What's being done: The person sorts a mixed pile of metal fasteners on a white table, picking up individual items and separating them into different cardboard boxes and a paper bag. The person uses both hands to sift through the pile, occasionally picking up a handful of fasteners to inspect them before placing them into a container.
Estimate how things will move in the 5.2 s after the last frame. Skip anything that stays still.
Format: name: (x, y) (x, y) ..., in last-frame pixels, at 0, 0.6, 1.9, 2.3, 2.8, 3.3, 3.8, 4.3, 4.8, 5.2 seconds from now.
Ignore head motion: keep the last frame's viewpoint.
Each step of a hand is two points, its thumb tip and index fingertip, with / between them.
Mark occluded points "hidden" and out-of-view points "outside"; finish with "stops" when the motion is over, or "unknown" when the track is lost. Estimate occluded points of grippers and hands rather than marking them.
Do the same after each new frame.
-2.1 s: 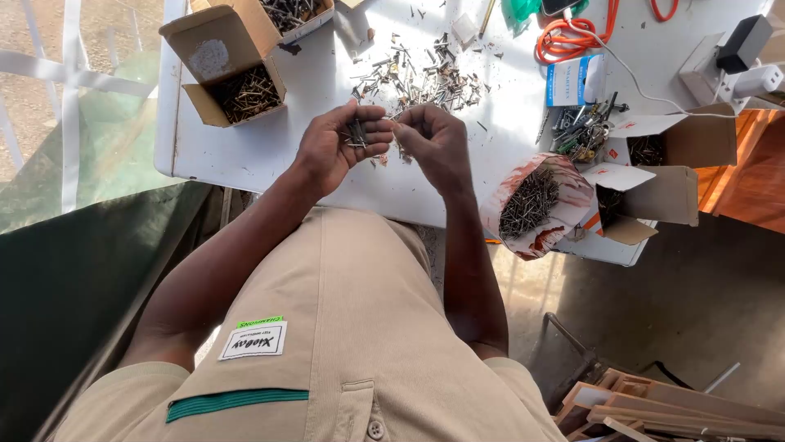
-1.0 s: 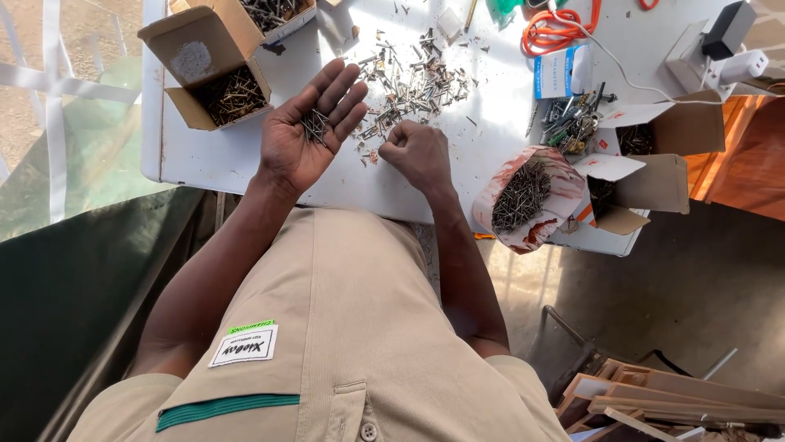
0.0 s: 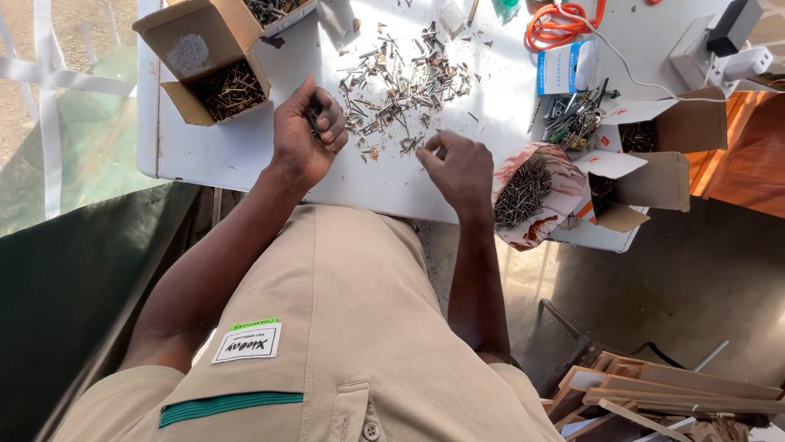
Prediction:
left hand: (308, 76)/(327, 100) (317, 82)/(346, 93) (331, 94)/(339, 116) stops
right hand: (422, 151)/(426, 149) (398, 119)/(400, 124) (430, 97)/(436, 96) (429, 111)/(434, 114) (432, 109)/(429, 109) (443, 96)/(446, 101) (416, 108)/(421, 106) (413, 115)/(413, 114) (447, 109)/(447, 110) (427, 117)/(421, 121)

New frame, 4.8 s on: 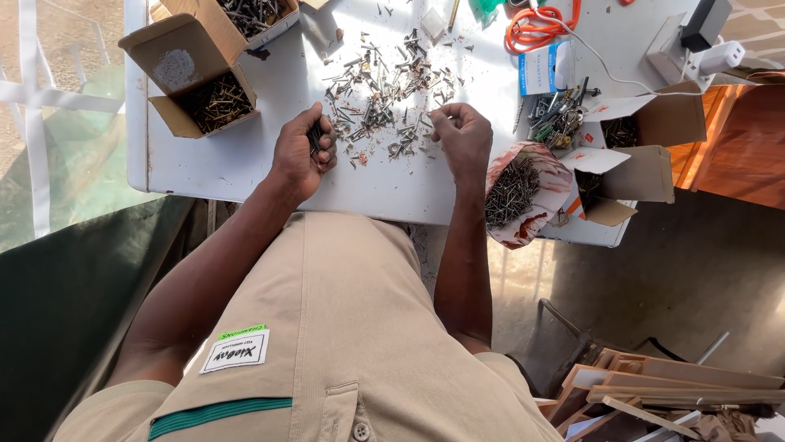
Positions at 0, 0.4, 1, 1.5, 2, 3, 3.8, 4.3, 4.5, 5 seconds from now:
right hand: (434, 114)/(434, 114) (415, 122)/(410, 126) (413, 124)/(402, 133) (425, 113)/(422, 116) (387, 77)/(395, 85) (392, 100)/(396, 101) (377, 111)/(377, 112) (385, 121)/(392, 121) (393, 114)/(396, 116) (408, 97)/(404, 123)

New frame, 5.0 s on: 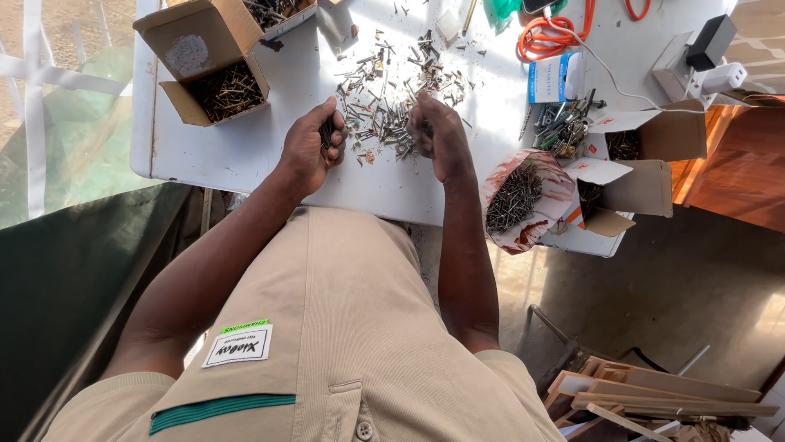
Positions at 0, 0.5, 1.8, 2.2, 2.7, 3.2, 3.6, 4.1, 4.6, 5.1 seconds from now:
handful of dark nails: (326, 131) (324, 134) (327, 133) (323, 132) (321, 132) (324, 132) (346, 117) hidden hidden hidden
left hand: (333, 98)/(341, 124) (331, 99)/(341, 125) (335, 100)/(340, 125) (329, 98)/(339, 125) (309, 92)/(336, 118) (299, 91)/(341, 108) (317, 77)/(369, 97) (422, 138)/(435, 158) (376, 122)/(368, 127) (410, 150)/(428, 120)
right hand: (422, 97)/(416, 123) (386, 109)/(388, 115) (381, 95)/(380, 99) (374, 99)/(376, 106) (373, 91)/(374, 84) (368, 114)/(367, 114) (383, 115)/(379, 132) (401, 126)/(390, 125) (532, 182)/(524, 188) (487, 142)/(483, 149)

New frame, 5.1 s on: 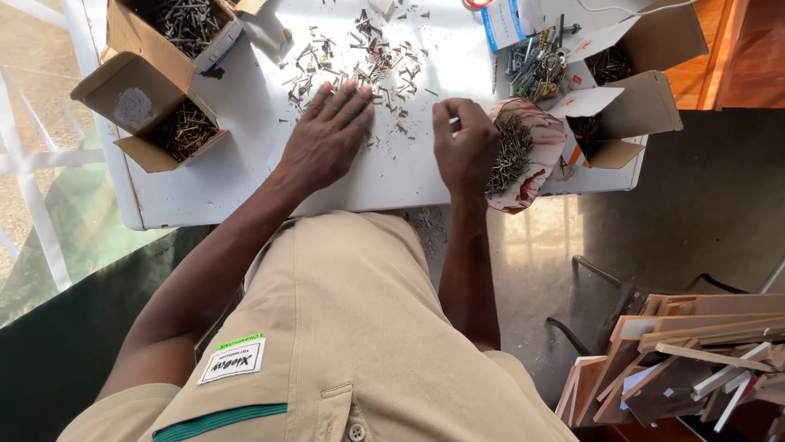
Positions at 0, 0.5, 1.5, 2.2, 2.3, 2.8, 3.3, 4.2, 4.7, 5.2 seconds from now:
left hand: (368, 136)/(377, 101) (331, 122)/(332, 108) (319, 121)/(321, 113) (320, 117)/(324, 112) (318, 119)/(320, 113) (350, 97)/(342, 99) (345, 99)/(346, 99) (343, 97)/(336, 95) (341, 98)/(346, 117) (361, 117)/(355, 118)
right hand: (440, 106)/(439, 114) (428, 95)/(430, 92) (426, 94)/(423, 86) (408, 103)/(409, 107) (408, 99)/(406, 102) (407, 84)/(411, 98) (391, 97)/(397, 103) (396, 73)/(397, 61) (393, 72)/(397, 70) (411, 87)/(400, 101)

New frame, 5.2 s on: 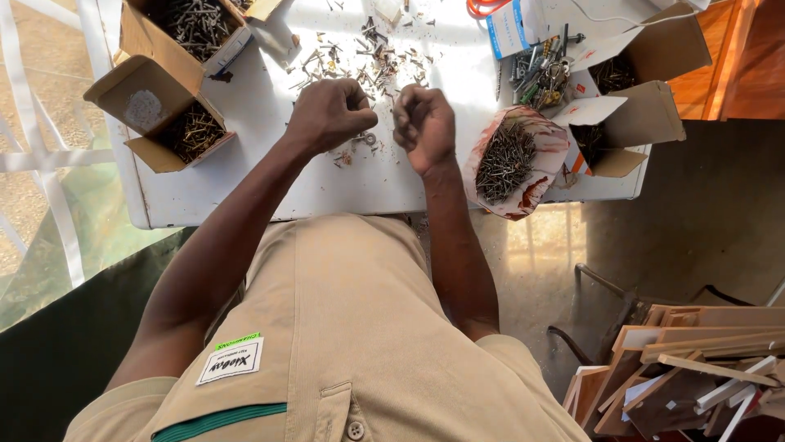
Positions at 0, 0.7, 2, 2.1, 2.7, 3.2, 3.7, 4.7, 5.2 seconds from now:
small bunch of thin nails: hidden hidden hidden hidden (391, 126) (412, 136) (405, 134) (408, 138) (395, 133)
left hand: (366, 120)/(360, 121) (361, 68)/(367, 77) (349, 46)/(354, 65) (339, 46)/(349, 65) (391, 80)/(386, 78) (370, 58)/(359, 84) (377, 92)/(374, 83) (380, 88)/(374, 87) (370, 94)/(369, 101)
right hand: (416, 91)/(406, 104) (402, 108)/(398, 127) (401, 105)/(406, 109) (405, 96)/(406, 104) (400, 94)/(387, 107) (425, 111)/(417, 126) (410, 106)/(398, 122) (413, 106)/(404, 127) (398, 97)/(382, 114)

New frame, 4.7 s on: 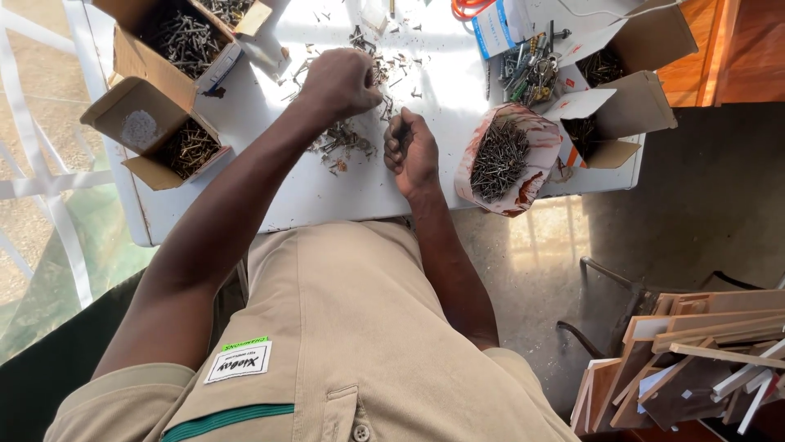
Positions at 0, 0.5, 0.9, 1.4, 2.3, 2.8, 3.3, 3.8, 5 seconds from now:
small bunch of thin nails: (400, 141) (387, 137) (402, 125) (402, 126) (402, 129) (406, 129) (410, 143) (369, 151) (409, 149)
left hand: (371, 94)/(365, 93) (361, 101)/(360, 108) (356, 100)/(363, 93) (364, 86)/(359, 106) (372, 95)/(355, 94) (371, 72)/(372, 78) (362, 69)/(368, 90) (366, 132)/(372, 126) (333, 76)/(329, 65)
right hand: (404, 110)/(396, 131) (388, 102)/(373, 119) (401, 95)/(395, 114) (401, 89)/(400, 78) (406, 100)/(402, 115) (411, 97)/(400, 114) (415, 111)/(407, 130) (374, 105)/(374, 130) (412, 118)/(407, 138)

